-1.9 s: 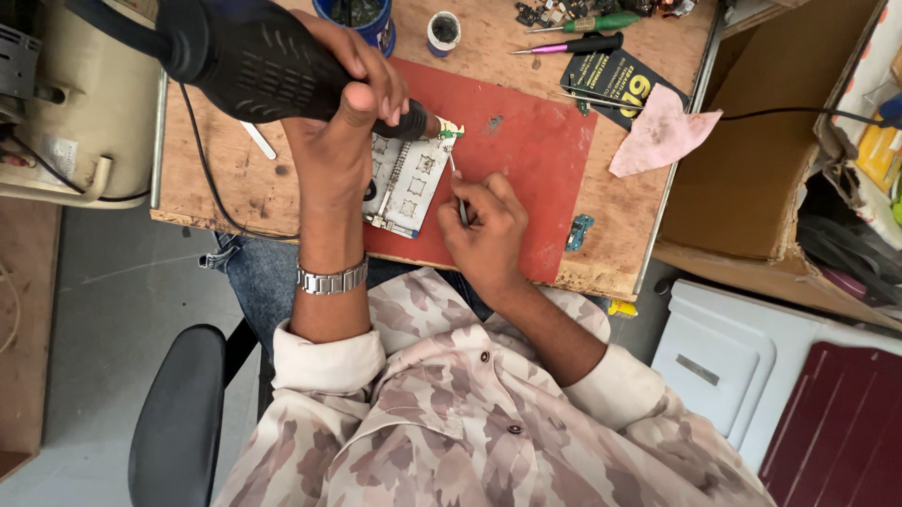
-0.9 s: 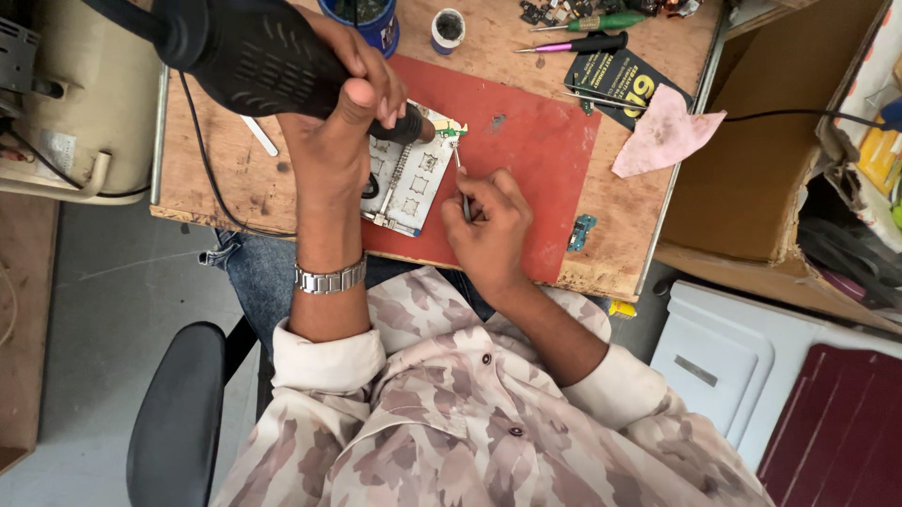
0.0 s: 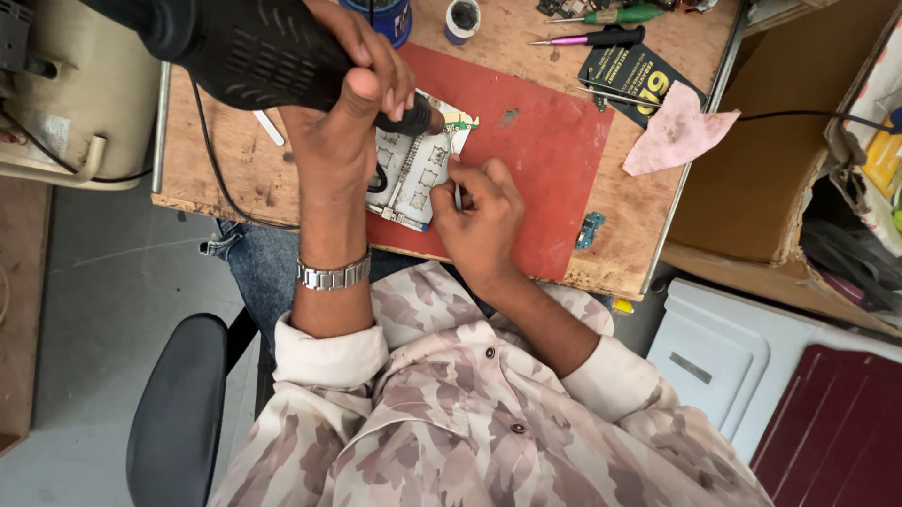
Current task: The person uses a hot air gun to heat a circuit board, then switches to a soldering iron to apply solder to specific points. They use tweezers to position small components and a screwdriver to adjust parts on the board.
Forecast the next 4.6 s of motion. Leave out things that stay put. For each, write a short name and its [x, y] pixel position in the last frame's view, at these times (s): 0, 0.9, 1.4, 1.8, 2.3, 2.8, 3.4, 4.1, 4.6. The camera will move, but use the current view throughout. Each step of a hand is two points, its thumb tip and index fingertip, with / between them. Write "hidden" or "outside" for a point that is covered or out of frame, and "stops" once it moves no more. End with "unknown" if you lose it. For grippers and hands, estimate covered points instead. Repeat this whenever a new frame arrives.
black hot air gun: [278, 59] [277, 64] [278, 66] [279, 65] [292, 69] [319, 65] [328, 66] stops
left hand: [368, 92]/[356, 60] [370, 93]/[358, 64] [372, 93]/[360, 64] [376, 93]/[361, 64] [385, 101]/[370, 66] [410, 93]/[388, 72] [416, 103]/[398, 72] [418, 99]/[397, 64] [415, 95]/[391, 62]

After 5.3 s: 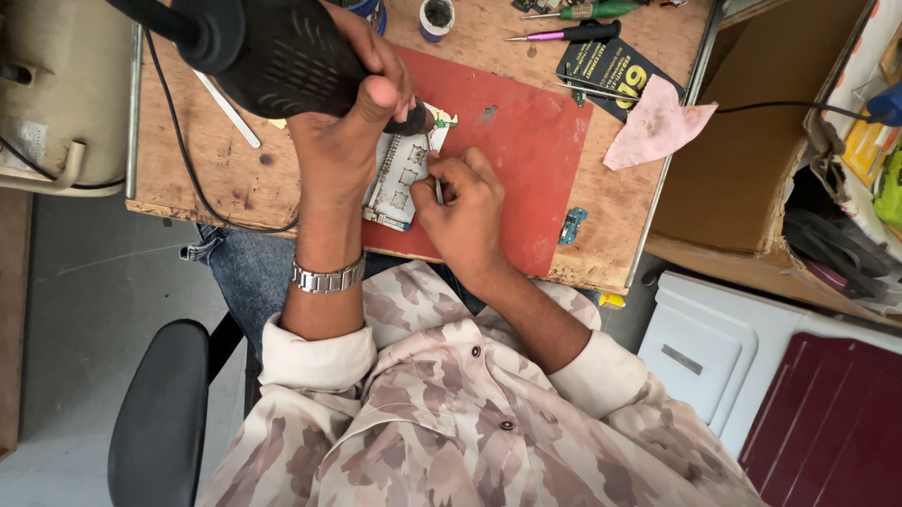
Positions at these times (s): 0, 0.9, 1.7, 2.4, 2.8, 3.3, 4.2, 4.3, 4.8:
black hot air gun: [297, 62] [299, 62] [289, 64] [285, 69] [285, 72] [282, 70] [284, 71] [284, 70] [272, 72]
left hand: [391, 94]/[367, 63] [393, 92]/[368, 67] [384, 89]/[363, 67] [380, 97]/[360, 72] [378, 97]/[358, 68] [380, 99]/[356, 64] [378, 97]/[358, 67] [379, 95]/[358, 65] [372, 99]/[351, 64]

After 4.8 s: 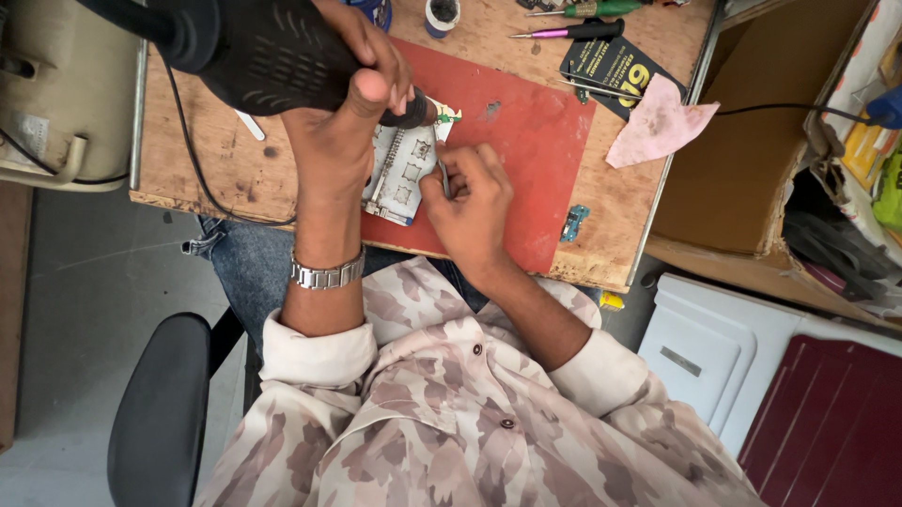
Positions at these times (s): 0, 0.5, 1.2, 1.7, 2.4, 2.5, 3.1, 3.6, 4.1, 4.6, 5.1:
black hot air gun: [285, 61] [292, 61] [197, 96] [116, 128] [24, 164] [25, 164] [23, 149] [19, 136] [18, 131] [18, 118] [23, 97]
metal tweezers: [443, 170] [442, 171] [445, 167] [443, 167] [446, 166] [446, 167] [446, 165] [446, 165] [444, 163] [448, 164] [464, 152]
left hand: [383, 90]/[363, 55] [389, 89]/[366, 55] [28, 102]/[87, 46] outside [18, 75]/[5, 53] [23, 74]/[7, 49] [24, 62]/[5, 24] [28, 55]/[4, 15] [26, 50]/[3, 12] [26, 45]/[7, 14] [121, 53]/[93, 7]
right hand: [433, 172]/[439, 163] [434, 172]/[438, 164] [433, 167]/[440, 160] [431, 167]/[438, 160] [433, 165]/[440, 156] [434, 164]/[441, 157] [436, 164]/[442, 155] [434, 162]/[441, 159] [432, 165]/[437, 159] [433, 161]/[440, 158] [451, 162]/[470, 122]

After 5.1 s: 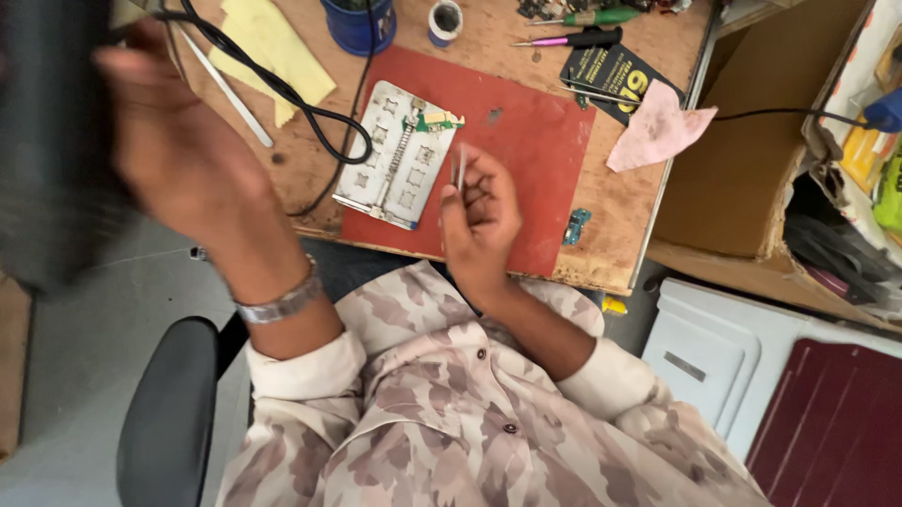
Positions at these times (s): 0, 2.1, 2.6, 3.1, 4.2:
metal tweezers: [459, 172] [603, 193] [597, 182] [595, 171] [604, 165]
left hand: [145, 87]/[122, 48] outside outside outside unknown
right hand: [447, 182]/[464, 145] [604, 211]/[616, 208] [603, 229]/[598, 202] [587, 226]/[589, 188] [575, 198]/[597, 165]

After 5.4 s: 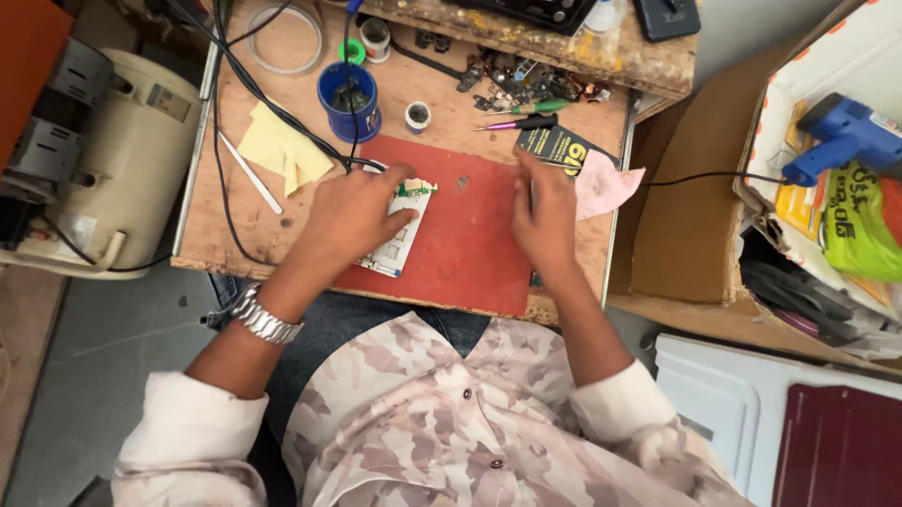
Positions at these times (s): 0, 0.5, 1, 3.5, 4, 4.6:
metal tweezers: [533, 194] [529, 217] stops
blue soldering iron: [352, 6] [352, 6] [352, 6] [352, 6] [384, 62] [574, 221]
left hand: [414, 215]/[411, 175] [408, 206]/[406, 180] [405, 205]/[403, 180] [394, 196]/[369, 170] [402, 197]/[384, 190] [333, 160]/[328, 149]
right hand: [525, 185]/[521, 152] [536, 133]/[514, 108] [430, 69]/[425, 8] outside [357, 31]/[378, 42] [574, 229]/[586, 243]

